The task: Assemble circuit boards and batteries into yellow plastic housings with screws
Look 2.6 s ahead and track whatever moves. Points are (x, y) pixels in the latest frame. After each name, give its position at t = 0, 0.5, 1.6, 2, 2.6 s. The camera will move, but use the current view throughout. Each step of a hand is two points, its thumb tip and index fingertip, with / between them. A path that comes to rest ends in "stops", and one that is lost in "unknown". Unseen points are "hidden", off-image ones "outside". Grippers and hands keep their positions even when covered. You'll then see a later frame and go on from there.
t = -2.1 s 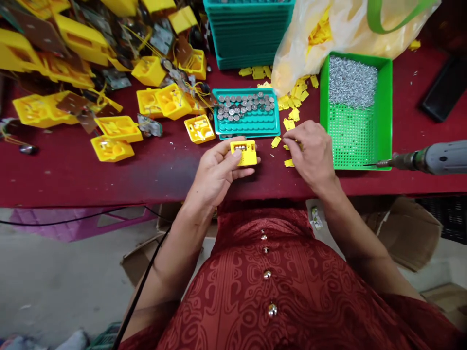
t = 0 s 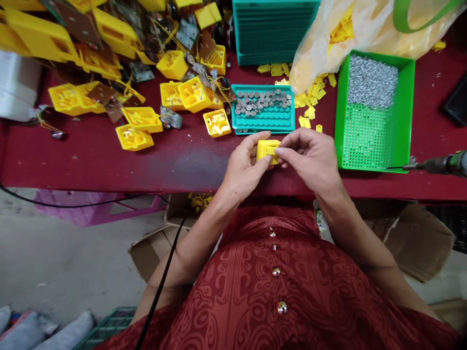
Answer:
yellow housing with batteries: (269, 152) (269, 155) (291, 157) (301, 160) (314, 162)
small yellow battery cover: (271, 150) (271, 151) (295, 154) (306, 156) (321, 158)
grey electric screwdriver: (449, 164) (449, 164) outside outside outside
left hand: (279, 156)/(271, 136) (272, 147)/(272, 141) (304, 164)/(291, 145) (316, 166)/(301, 148) (329, 162)/(314, 151)
right hand: (269, 146)/(281, 149) (274, 145)/(283, 146) (395, 139)/(386, 137) outside outside

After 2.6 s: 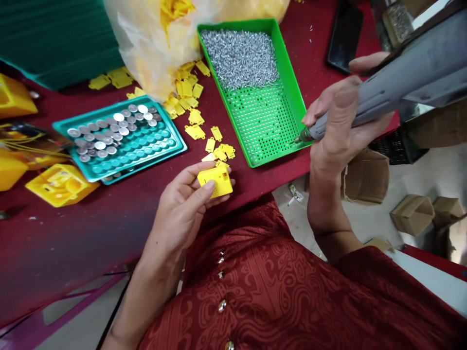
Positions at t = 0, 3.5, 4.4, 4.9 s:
yellow housing with batteries: (215, 182) (224, 194) (235, 187) (172, 218)
small yellow battery cover: (215, 178) (221, 189) hidden hidden
left hand: (225, 179)/(217, 164) (234, 195)/(233, 178) (240, 190)/(245, 170) (180, 218)/(177, 205)

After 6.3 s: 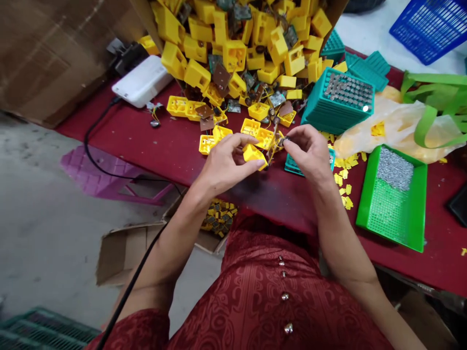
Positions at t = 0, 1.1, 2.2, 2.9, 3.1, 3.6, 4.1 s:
open yellow plastic housing: hidden (254, 125) (225, 143) (219, 139) (219, 139) (226, 139) (244, 166)
brown circuit board with wired buzzer: (276, 144) hidden (251, 157) (244, 140) (242, 148) (246, 150) hidden
open yellow plastic housing: (265, 138) (265, 138) (265, 138) (254, 145) (256, 145) (249, 153) (264, 148)
open yellow plastic housing: (275, 156) (275, 156) (275, 156) (262, 158) (261, 166) (254, 173) hidden
right hand: (283, 142)/(287, 138) (284, 128)/(284, 131) (252, 162)/(247, 154) (284, 134)/(284, 131) (285, 177)/(280, 173) (257, 162)/(261, 148) (273, 167)/(269, 172)

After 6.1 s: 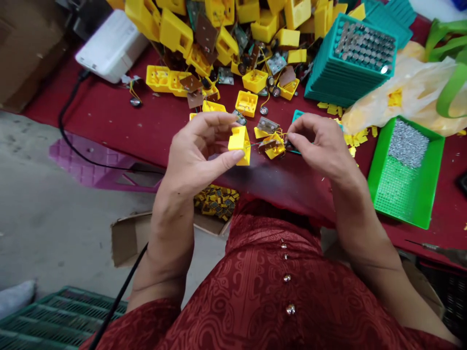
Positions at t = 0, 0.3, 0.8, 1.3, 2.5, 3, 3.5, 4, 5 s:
open yellow plastic housing: (239, 146) (243, 164) (232, 148) (231, 146) (224, 98) (213, 106) (221, 136) (197, 131) (223, 122)
brown circuit board with wired buzzer: (269, 146) (271, 154) (262, 144) (262, 144) (253, 128) (241, 122) (239, 129) (237, 136) (265, 138)
open yellow plastic housing: (262, 131) (262, 130) (257, 119) (257, 119) (272, 138) (271, 132) (256, 128) (255, 140) (298, 137)
open yellow plastic housing: (275, 147) (272, 141) (265, 131) stops
left hand: (252, 158)/(238, 125) (252, 169)/(244, 146) (238, 152)/(228, 133) (235, 150)/(225, 129) (226, 115)/(216, 55) (217, 114)/(204, 63) (224, 146)/(215, 103) (202, 137)/(185, 103) (226, 144)/(211, 93)
right hand: (289, 138)/(287, 140) (275, 126)/(268, 129) (271, 131)/(279, 135) (277, 134)/(281, 138) (272, 121)/(269, 118) (271, 108)/(272, 113) (260, 153)/(248, 151) (250, 132)/(253, 130) (305, 140)/(304, 134)

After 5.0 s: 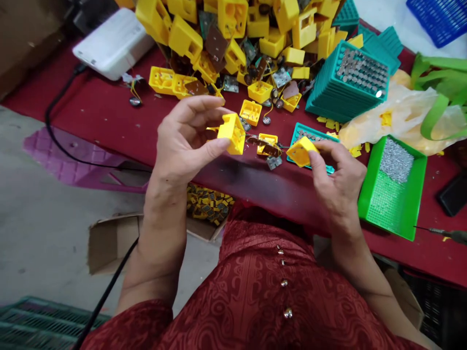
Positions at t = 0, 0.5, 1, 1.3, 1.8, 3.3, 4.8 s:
open yellow plastic housing: (232, 133) (253, 204) (251, 180) (251, 180) (262, 164) (265, 163) (277, 170)
brown circuit board with wired buzzer: (270, 150) (265, 156) (260, 161) (265, 158) (274, 151) (281, 152) (283, 168)
open yellow plastic housing: (301, 151) (281, 149) (283, 128) (283, 130) (283, 128) (281, 113) (281, 113)
left hand: (233, 154)/(223, 105) (245, 216)/(268, 198) (251, 153)/(253, 144) (270, 156)/(263, 153) (268, 139)/(265, 142) (271, 177)/(267, 150) (294, 158)/(273, 174)
right hand: (308, 154)/(307, 148) (291, 141)/(288, 143) (290, 116)/(288, 125) (291, 113)/(290, 127) (287, 110)/(290, 123) (287, 141)/(287, 139) (303, 177)/(297, 177)

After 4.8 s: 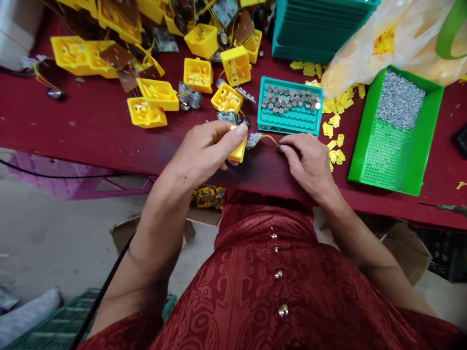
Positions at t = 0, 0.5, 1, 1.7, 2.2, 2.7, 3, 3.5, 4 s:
open yellow plastic housing: (238, 144) (243, 145) (226, 143) (251, 141) (260, 147) (260, 146) (250, 146) (248, 156) (233, 158)
brown circuit board with wired buzzer: (252, 141) (257, 140) (259, 127) (263, 99) (282, 126) (280, 131) (276, 132) (279, 137) (253, 128)
left hand: (253, 124)/(241, 150) (258, 121)/(247, 149) (218, 115)/(250, 129) (250, 139)/(258, 113) (263, 146)/(270, 115) (262, 138)/(266, 119) (268, 143)/(265, 130) (268, 163)/(264, 139) (252, 162)/(249, 141)
right hand: (281, 146)/(276, 148) (286, 147)/(281, 145) (246, 91)/(242, 83) (264, 144)/(257, 143) (272, 147)/(267, 157) (272, 148)/(262, 156) (286, 147)/(277, 140) (276, 144)/(271, 134) (258, 130)/(258, 132)

